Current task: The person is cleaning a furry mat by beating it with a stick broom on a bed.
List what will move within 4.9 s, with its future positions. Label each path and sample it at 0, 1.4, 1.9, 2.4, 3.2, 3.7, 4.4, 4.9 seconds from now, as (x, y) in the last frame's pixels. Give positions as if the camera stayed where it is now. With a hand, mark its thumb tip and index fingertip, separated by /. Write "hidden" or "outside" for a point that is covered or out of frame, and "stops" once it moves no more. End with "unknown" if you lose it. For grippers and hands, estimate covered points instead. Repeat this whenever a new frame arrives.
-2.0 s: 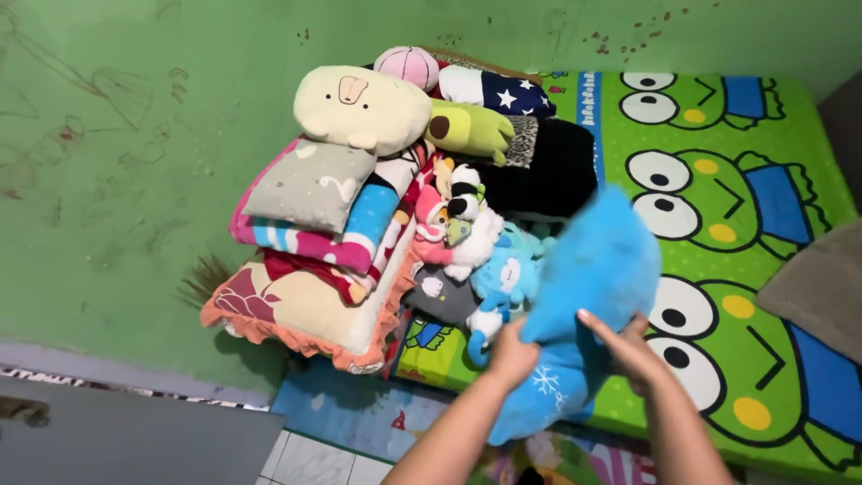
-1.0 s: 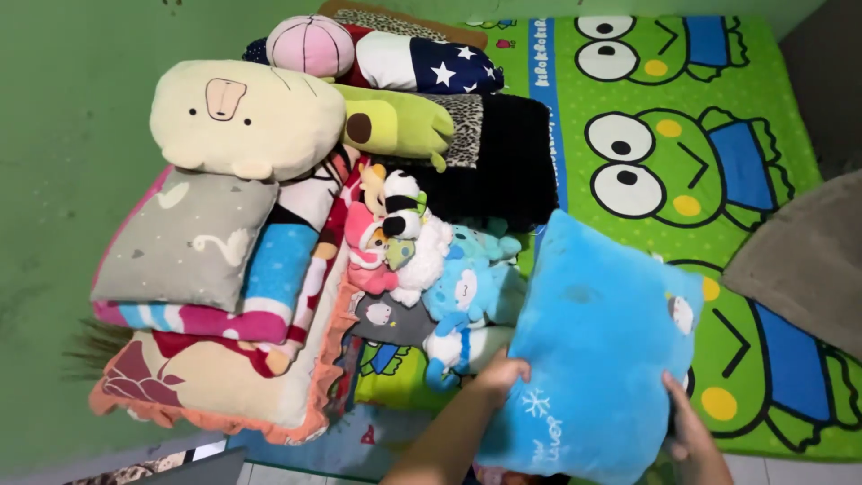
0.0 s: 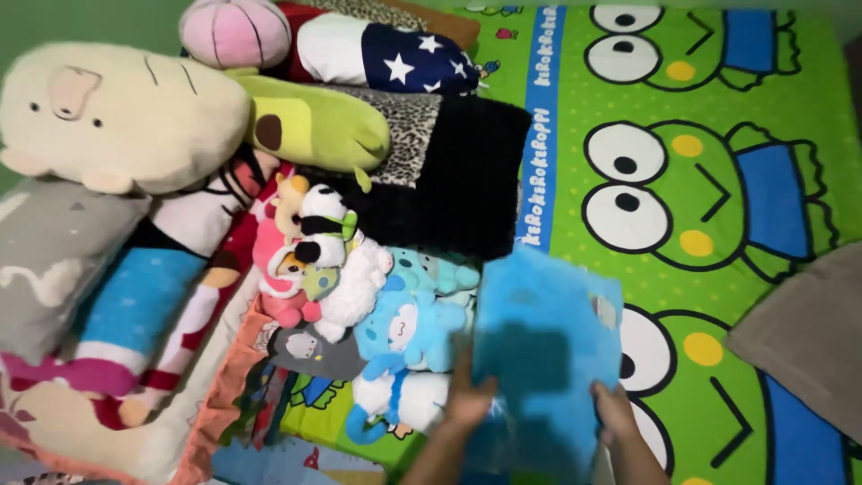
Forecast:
blue plush pillow: (545, 361) (508, 288) (484, 276) stops
furry beige leopard-print mat: (811, 337) (811, 337) (811, 337) (811, 337) (811, 337) (811, 337) outside outside
left hand: (493, 381)/(477, 342) (499, 374)/(509, 341) (699, 437)/(705, 413) outside outside outside outside outside
right hand: (593, 386)/(597, 376) (544, 355)/(556, 332) outside outside outside outside outside outside

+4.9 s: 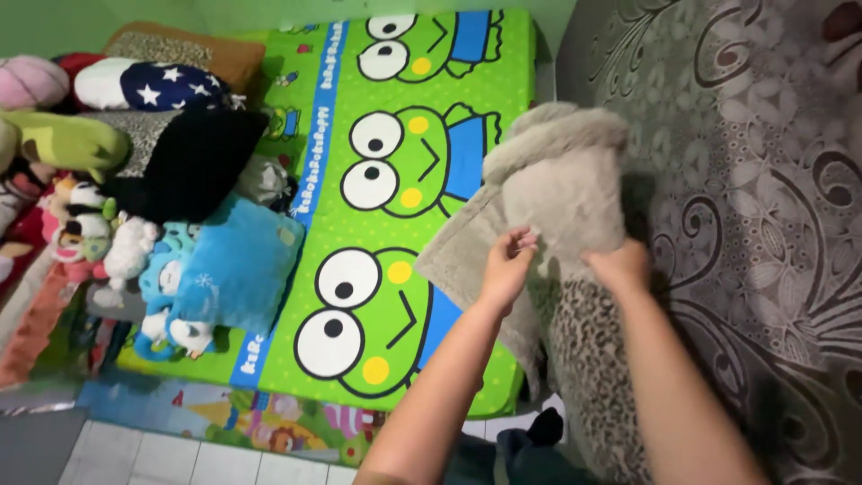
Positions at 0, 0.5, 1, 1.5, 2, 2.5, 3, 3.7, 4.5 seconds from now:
furry beige leopard-print mat: (572, 269) (551, 311) (542, 317) (557, 327) (535, 350) (537, 389) (546, 425) (548, 438) (553, 439)
left hand: (532, 247)/(531, 228) (534, 208)/(482, 127) (534, 226)/(516, 189) (549, 329)/(544, 291) (480, 301)/(493, 290) (492, 320)/(471, 327) (517, 417)/(495, 398) outside/(516, 446) (518, 438)/(508, 444)
right hand: (584, 253)/(606, 246) (550, 312)/(562, 297) (594, 302)/(586, 294) (538, 250)/(565, 243) (548, 297)/(560, 285) (555, 406)/(571, 377) outside/(570, 447) (568, 475)/(585, 456) outside

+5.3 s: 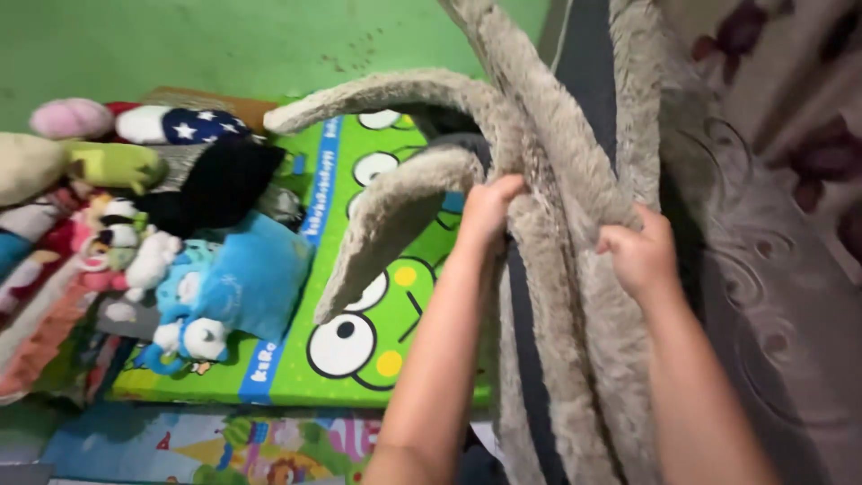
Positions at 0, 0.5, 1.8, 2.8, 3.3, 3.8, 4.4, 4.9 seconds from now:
furry beige leopard-print mat: (559, 256) (472, 176) (447, 178) (418, 177) (427, 151) (449, 100) (436, 119) (419, 117)
left hand: (519, 183)/(528, 186) (440, 101)/(423, 105) (440, 131)/(405, 148) (317, 184)/(321, 182) (420, 147)/(379, 153) (461, 66)/(449, 89) (418, 129)/(403, 131) (429, 124)/(390, 122)
right hand: (605, 238)/(599, 219) (473, 135)/(471, 131) (438, 128)/(438, 123) (443, 56)/(442, 62) (454, 38)/(452, 33) (388, 78)/(372, 77) (411, 186)/(388, 181) (416, 168)/(373, 179)

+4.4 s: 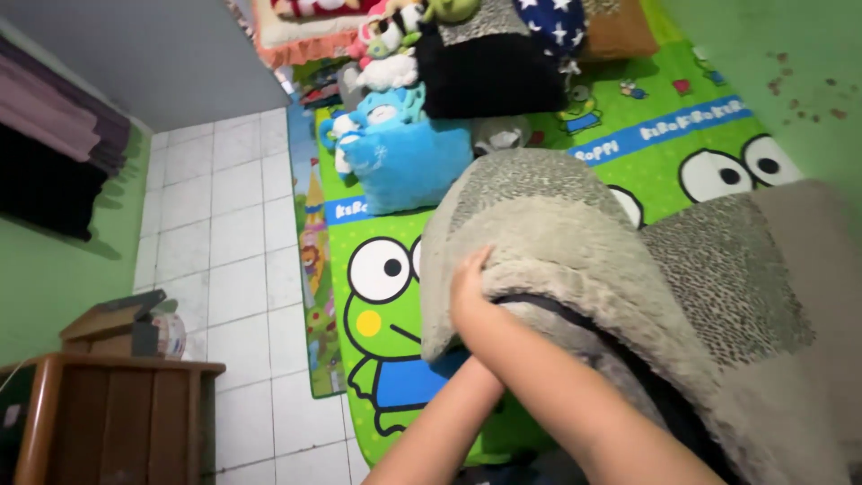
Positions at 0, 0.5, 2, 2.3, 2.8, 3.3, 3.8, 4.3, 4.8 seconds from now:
furry beige leopard-print mat: (633, 303) (594, 283) (463, 253) (376, 263) (368, 308) (555, 266) (553, 305) stops
left hand: (523, 296)/(532, 270) (512, 315)/(502, 252) (175, 221)/(198, 192) outside (310, 283)/(318, 269) (633, 413)/(637, 364) (554, 311)/(559, 304) (434, 269)/(439, 261) (356, 306)/(369, 293)
right hand: (464, 304)/(468, 269) (460, 310)/(452, 252) (400, 223)/(399, 195) (221, 224)/(231, 174) (409, 284)/(409, 254) (827, 397)/(801, 343) (620, 320)/(617, 316) (495, 276)/(503, 266) (390, 326)/(413, 309)

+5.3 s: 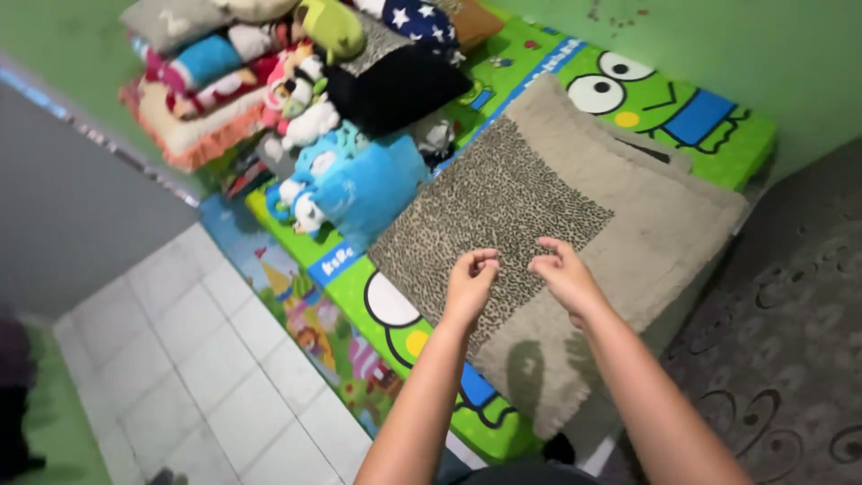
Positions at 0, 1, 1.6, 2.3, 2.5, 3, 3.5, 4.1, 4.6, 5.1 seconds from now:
left hand: (495, 264)/(494, 252) (403, 342)/(409, 331) (367, 341)/(376, 330) (326, 315)/(341, 307) (338, 329)/(352, 322) (371, 365)/(383, 354) (359, 363)/(368, 350) (295, 335)/(301, 321) (280, 305)/(289, 293) (274, 300)/(284, 288)
right hand: (532, 266)/(539, 242) (448, 364)/(463, 343) (424, 375)/(447, 351) (356, 367)/(391, 352) (363, 390)/(399, 375) (409, 426)/(442, 404) (413, 408)/(444, 378) (353, 370)/(384, 339) (341, 342)/(369, 317) (323, 341)/(356, 320)

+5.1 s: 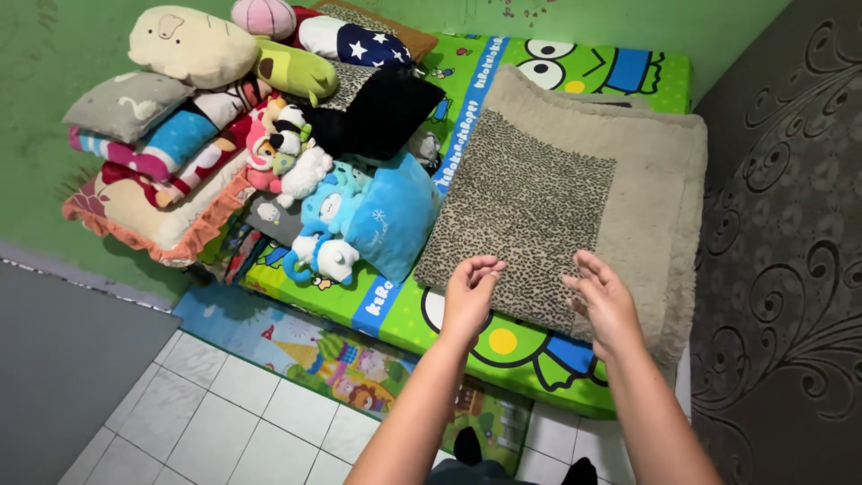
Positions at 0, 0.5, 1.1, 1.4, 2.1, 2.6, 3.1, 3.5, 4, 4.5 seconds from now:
left hand: (495, 273)/(493, 262) (497, 273)/(495, 260) (522, 279)/(512, 262) (516, 292)/(502, 278) (386, 335)/(373, 322) (208, 335)/(197, 326) (99, 300)/(93, 293) (66, 240)/(57, 233) (16, 220)/(12, 216) outside
right hand: (574, 279)/(581, 254) (571, 278)/(578, 252) (591, 265)/(587, 240) (577, 266)/(566, 242) (430, 285)/(418, 262) (244, 290)/(237, 271) (139, 254)/(137, 238) (100, 208)/(101, 194) (51, 194)/(55, 183) outside

